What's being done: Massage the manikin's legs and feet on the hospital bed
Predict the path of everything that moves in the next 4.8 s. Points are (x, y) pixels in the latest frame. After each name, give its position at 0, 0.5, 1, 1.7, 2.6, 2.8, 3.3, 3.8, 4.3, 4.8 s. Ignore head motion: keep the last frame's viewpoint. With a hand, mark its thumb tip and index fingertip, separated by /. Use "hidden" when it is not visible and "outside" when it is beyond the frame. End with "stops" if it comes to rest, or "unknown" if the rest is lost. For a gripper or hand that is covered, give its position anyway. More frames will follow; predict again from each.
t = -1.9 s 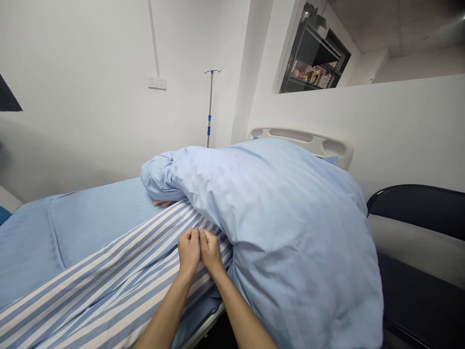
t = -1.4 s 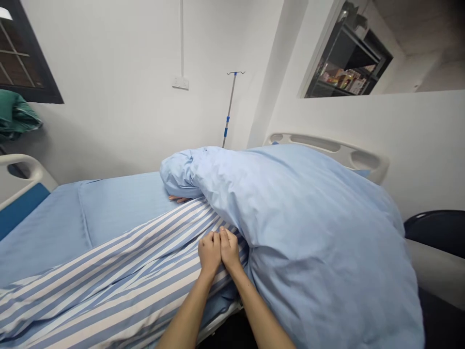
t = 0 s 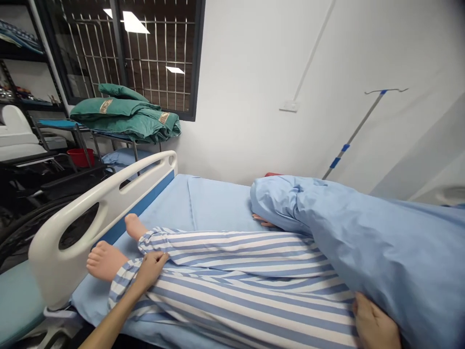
left hand: (168, 253)/(158, 264) (165, 255)/(162, 268) (161, 249)/(160, 259) (166, 253)/(167, 262) (170, 246)/(164, 261) (173, 255)/(172, 267) (174, 259)/(176, 267) (178, 256)/(174, 270) (184, 259)/(181, 273) (184, 263)/(184, 274)

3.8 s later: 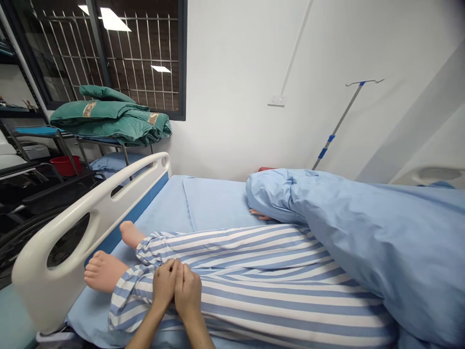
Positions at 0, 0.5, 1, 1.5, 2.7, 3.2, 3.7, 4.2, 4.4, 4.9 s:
left hand: (179, 260)/(176, 274) (186, 263)/(184, 278) (186, 266)/(187, 278) (191, 262)/(189, 277) (200, 268)/(198, 282) (214, 255)/(210, 270) (212, 267)/(213, 280) (214, 269)/(213, 283) (217, 266)/(215, 282) (227, 268)/(226, 282)
right hand: (182, 265)/(176, 275) (189, 263)/(182, 275) (191, 257)/(187, 272) (196, 263)/(189, 274) (206, 266)/(202, 279) (216, 263)/(208, 273) (218, 261)/(215, 276) (221, 267)/(217, 281) (225, 266)/(219, 278) (232, 265)/(226, 276)

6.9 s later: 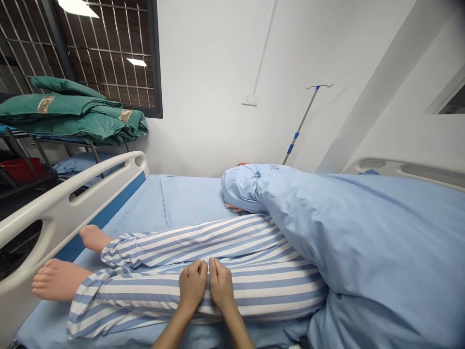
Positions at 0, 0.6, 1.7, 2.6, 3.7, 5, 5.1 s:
left hand: (203, 261)/(204, 274) (217, 250)/(213, 264) (219, 261)/(220, 274) (230, 259)/(233, 273) (242, 259)/(243, 272) (258, 257)/(258, 271) (257, 258)/(258, 272)
right hand: (211, 258)/(209, 271) (221, 258)/(212, 267) (231, 257)/(227, 270) (235, 253)/(234, 268) (248, 257)/(245, 270) (266, 256)/(261, 268) (265, 256)/(261, 268)

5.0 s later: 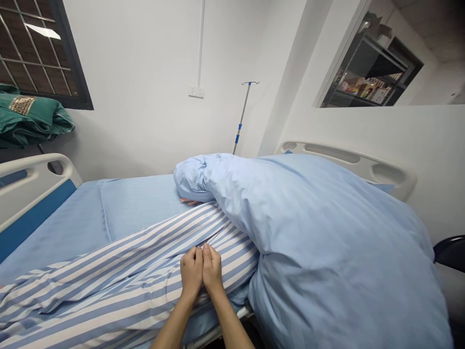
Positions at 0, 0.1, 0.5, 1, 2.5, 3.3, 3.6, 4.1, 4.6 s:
left hand: (200, 248)/(201, 261) (200, 249)/(201, 262) (199, 250)/(199, 265) (208, 241)/(207, 255) (224, 226)/(223, 239) (225, 238)/(226, 250) (226, 240)/(223, 252) (85, 272)/(74, 298) (25, 308)/(9, 337)
right hand: (205, 245)/(203, 258) (204, 245)/(203, 258) (207, 237)/(207, 251) (212, 241)/(207, 252) (232, 232)/(229, 244) (237, 223)/(235, 234) (239, 227)/(233, 229) (236, 231)/(233, 232) (234, 233)/(233, 236)

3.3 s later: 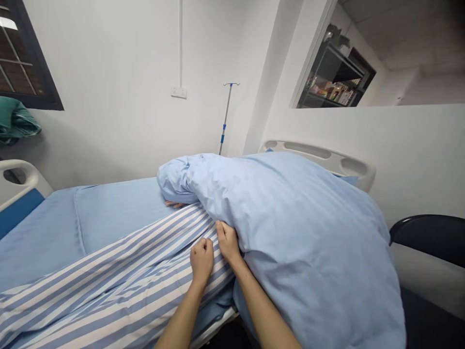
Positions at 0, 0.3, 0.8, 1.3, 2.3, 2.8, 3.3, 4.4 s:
manikin leg in striped pajamas: (100, 268) (100, 268) (100, 268) (100, 268) (100, 268) (83, 278) (75, 272) (84, 272)
left hand: (208, 240)/(209, 252) (208, 242)/(206, 255) (41, 298)/(25, 331) outside outside outside outside outside
right hand: (218, 224)/(217, 235) (222, 228)/(217, 230) (219, 232)/(216, 233) (217, 234)/(217, 237) (31, 298)/(43, 301) outside outside outside

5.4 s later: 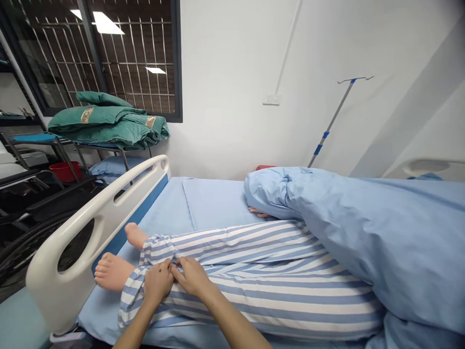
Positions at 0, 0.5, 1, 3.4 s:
manikin leg in striped pajamas: (218, 244) (216, 242) (212, 242) (229, 216)
left hand: (170, 266)/(170, 262) (172, 263)/(170, 268) (168, 269)/(171, 272) (162, 190)/(145, 181)
right hand: (175, 267)/(177, 265) (154, 246)/(155, 232) (143, 261)/(150, 241) (150, 201)/(156, 185)

